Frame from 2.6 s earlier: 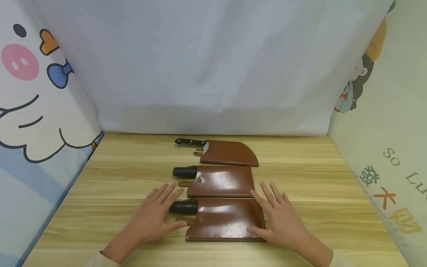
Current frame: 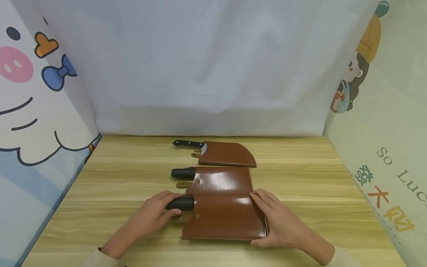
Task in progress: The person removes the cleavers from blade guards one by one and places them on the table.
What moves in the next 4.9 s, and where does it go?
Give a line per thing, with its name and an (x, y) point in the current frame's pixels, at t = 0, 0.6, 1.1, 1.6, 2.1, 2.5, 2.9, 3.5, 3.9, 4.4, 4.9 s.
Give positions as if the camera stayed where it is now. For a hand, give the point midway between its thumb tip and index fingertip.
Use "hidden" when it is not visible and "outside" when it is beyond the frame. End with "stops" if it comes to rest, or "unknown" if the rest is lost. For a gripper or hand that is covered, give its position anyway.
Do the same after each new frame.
black-bladed cleaver: (185, 202) (185, 203) (184, 205) (185, 206) (190, 209) (189, 211) (189, 212) (186, 211) (182, 212) (181, 213) (179, 213)
rectangular brown leather blade guard: (224, 217) (224, 218) (224, 220) (227, 220) (234, 219) (235, 219) (238, 219) (243, 219) (247, 219) (250, 220) (255, 222)
left hand: (182, 200) (184, 202) (184, 204) (181, 203) (177, 201) (174, 200) (172, 200) (168, 198) (161, 197) (157, 199) (152, 198)
right hand: (246, 212) (247, 213) (247, 215) (250, 215) (256, 215) (257, 216) (260, 216) (264, 216) (268, 217) (271, 219) (276, 220)

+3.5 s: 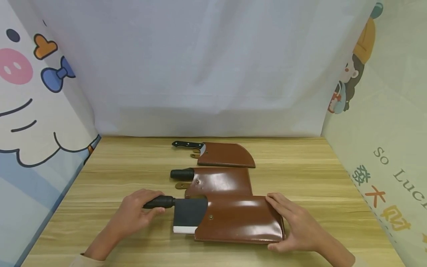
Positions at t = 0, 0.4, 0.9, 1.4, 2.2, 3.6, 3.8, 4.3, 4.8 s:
black-bladed cleaver: (184, 211) (180, 211) (179, 213) (176, 213) (174, 212) (167, 223) stops
rectangular brown leather blade guard: (240, 219) (244, 219) (247, 220) (252, 221) (256, 221) (261, 226) (261, 227) (259, 227) (257, 227)
left hand: (166, 198) (159, 197) (155, 198) (150, 198) (145, 197) (139, 207) (140, 207) (142, 210) (144, 210)
right hand: (260, 215) (264, 216) (267, 218) (272, 219) (277, 220) (281, 223) (279, 224) (277, 224) (274, 225)

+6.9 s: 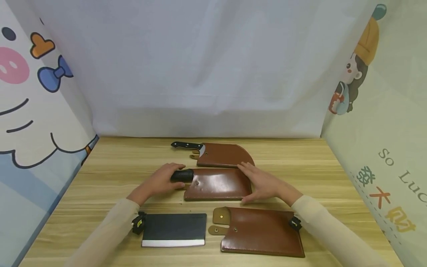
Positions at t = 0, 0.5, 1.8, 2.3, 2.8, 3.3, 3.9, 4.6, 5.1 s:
black-bladed cleaver: (184, 176) (184, 175) (185, 172) (185, 167) (185, 167) (186, 171) (187, 172) (191, 175) (190, 176)
rectangular brown leather blade guard: (218, 184) (218, 184) (220, 182) (223, 178) (224, 178) (225, 182) (227, 183) (229, 185) (231, 184)
right hand: (235, 180) (235, 182) (237, 178) (242, 173) (244, 174) (245, 178) (247, 179) stops

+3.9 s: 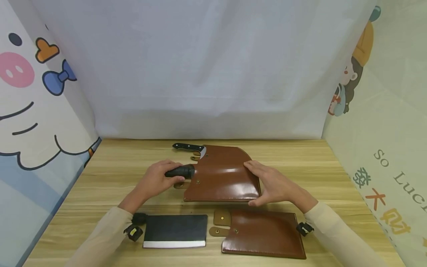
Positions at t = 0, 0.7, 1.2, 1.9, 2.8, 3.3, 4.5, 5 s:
black-bladed cleaver: (185, 171) (188, 175) (187, 176) (186, 177) (183, 178) (180, 177) (177, 177) (174, 176)
rectangular brown leather blade guard: (222, 182) (225, 184) (226, 183) (230, 182) (234, 182) (237, 182) (244, 182) (250, 182)
left hand: (184, 172) (181, 172) (176, 171) (174, 169) (168, 169) (164, 168) (154, 167) (149, 167)
right hand: (242, 179) (245, 181) (245, 180) (249, 180) (253, 178) (255, 179) (262, 181) (269, 180)

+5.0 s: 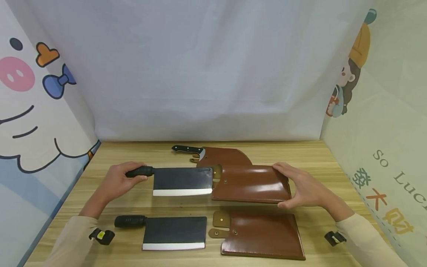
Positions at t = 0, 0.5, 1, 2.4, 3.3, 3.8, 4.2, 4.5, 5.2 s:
black-bladed cleaver: (174, 179) (172, 184) (171, 188) (171, 191) stops
rectangular brown leather blade guard: (250, 183) (252, 186) (252, 189) stops
left hand: (149, 169) (147, 173) (147, 177) (149, 182) (160, 162) (177, 148) unknown
right hand: (269, 182) (270, 183) (269, 185) (268, 187) (263, 172) (249, 159) (241, 156) (239, 157) (234, 158)

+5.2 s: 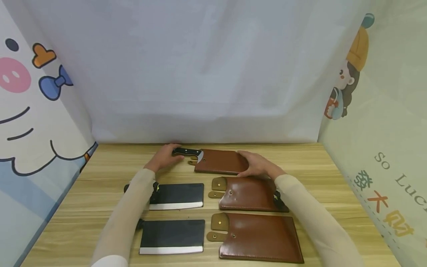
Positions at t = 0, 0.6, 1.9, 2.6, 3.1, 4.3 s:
left hand: (182, 150) (182, 150) (180, 148) (179, 151) (179, 152) (171, 152)

